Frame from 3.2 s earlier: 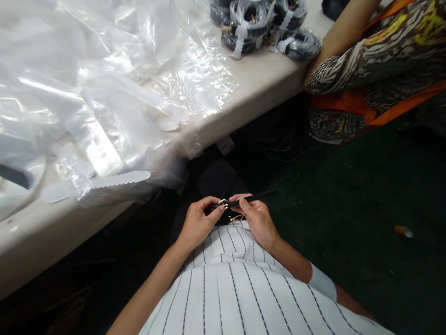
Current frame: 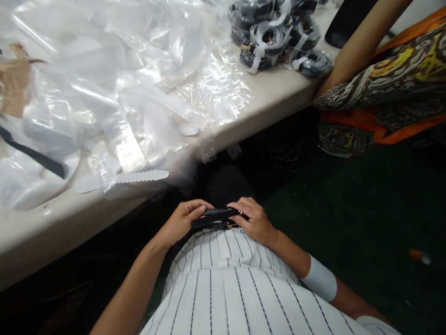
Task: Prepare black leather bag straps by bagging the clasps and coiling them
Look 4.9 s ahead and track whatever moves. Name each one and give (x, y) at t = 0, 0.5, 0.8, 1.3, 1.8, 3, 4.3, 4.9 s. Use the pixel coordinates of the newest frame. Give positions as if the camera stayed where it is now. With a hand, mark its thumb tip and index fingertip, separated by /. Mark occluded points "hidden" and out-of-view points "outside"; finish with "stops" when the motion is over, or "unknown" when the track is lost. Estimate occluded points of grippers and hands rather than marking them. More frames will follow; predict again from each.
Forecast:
black leather strap with gold buckle and clasps: (219, 214) (221, 206) (210, 202) (187, 225) (164, 232) (182, 224) (210, 223) (203, 223)
left hand: (209, 206)/(213, 211) (200, 206)/(204, 210) (178, 220)/(183, 204) (170, 239)/(176, 228) (162, 243)/(159, 220) (171, 219)/(174, 220) (198, 230)/(198, 222) (196, 225)/(198, 219)
right hand: (231, 215)/(227, 206) (240, 207)/(236, 197) (245, 202)/(242, 191) (207, 218)/(199, 212) (172, 239)/(160, 218) (177, 229)/(182, 228) (225, 226)/(217, 214) (212, 220)/(214, 223)

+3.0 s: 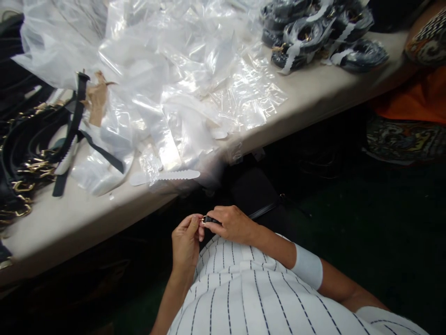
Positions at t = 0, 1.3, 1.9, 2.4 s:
black leather strap with gold buckle and clasps: (209, 221) (236, 223) (228, 223) (226, 221)
left hand: (200, 215)/(202, 216) (223, 229)/(223, 222) (221, 224)/(224, 218) (221, 228)/(225, 216)
right hand: (205, 225)/(209, 224) (252, 229)/(244, 215) (238, 221)/(239, 224) (234, 219)/(237, 222)

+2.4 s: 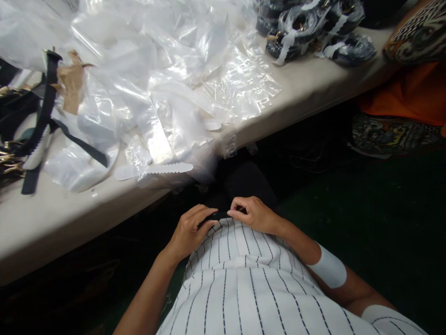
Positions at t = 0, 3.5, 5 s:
right hand: (229, 213)/(232, 215) outside (243, 79)/(225, 83)

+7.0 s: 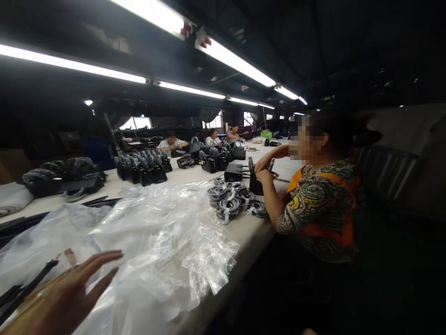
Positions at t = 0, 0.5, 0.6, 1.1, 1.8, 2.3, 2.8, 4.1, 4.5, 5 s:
long clear plastic sleeve: hidden outside outside outside (241, 327) (248, 303) (263, 320) outside outside outside
left hand: (123, 296)/(128, 271) outside outside outside (242, 329)/(234, 321) (251, 292)/(245, 290) (252, 282)/(249, 285) outside outside outside

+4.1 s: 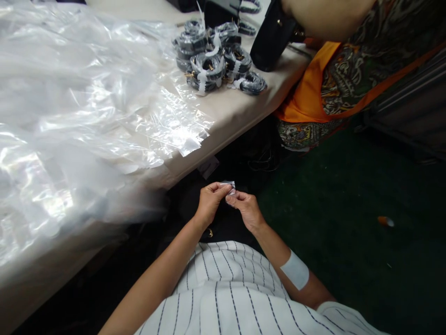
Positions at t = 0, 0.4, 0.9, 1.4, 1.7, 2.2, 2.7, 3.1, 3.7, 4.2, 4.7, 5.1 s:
black leather strap with gold buckle and clasps: (208, 234) (208, 234) (208, 234) (205, 228) (221, 225) (203, 225) (239, 234) (228, 228) (223, 210) (227, 204) (227, 200) (227, 196)
long clear plastic sleeve: (230, 189) (228, 190) (180, 219) (169, 217) (175, 210) (168, 210) (178, 205) (197, 194) (209, 189) (209, 187) (215, 188) (219, 185)
left hand: (232, 186)/(230, 188) (230, 193)/(229, 189) (179, 217)/(178, 215) (166, 213)/(166, 215) (169, 209)/(166, 209) (164, 208)/(156, 208) (177, 202)/(173, 202) (196, 190)/(193, 191) (210, 186)/(207, 188) (212, 187)/(208, 189) (216, 191)/(216, 189) (225, 192)/(223, 190)
right hand: (226, 196)/(228, 201) (228, 194)/(227, 202) (201, 219)/(200, 214) (205, 232)/(202, 227) (226, 234)/(225, 225) (207, 222)/(199, 221) (230, 247)/(217, 237) (223, 231)/(222, 236) (221, 214)/(218, 206) (224, 208)/(223, 199) (224, 204)/(227, 197) (224, 196)/(225, 188)

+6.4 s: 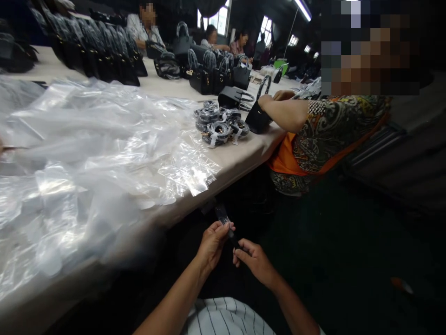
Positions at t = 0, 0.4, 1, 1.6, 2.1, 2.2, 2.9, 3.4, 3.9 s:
black leather strap with gold buckle and clasps: (234, 242) (236, 235) (231, 228) (233, 236) (240, 244) (240, 247) stops
long clear plastic sleeve: (223, 217) (233, 221) (226, 214) (228, 220) (233, 217) stops
left hand: (231, 223)/(228, 222) (241, 225)/(238, 224) (232, 218)/(230, 216) (230, 224)/(233, 232) (234, 230)/(240, 221) (235, 231)/(241, 223) (232, 228)/(236, 228) stops
right hand: (236, 248)/(235, 253) (236, 234)/(231, 236) unknown

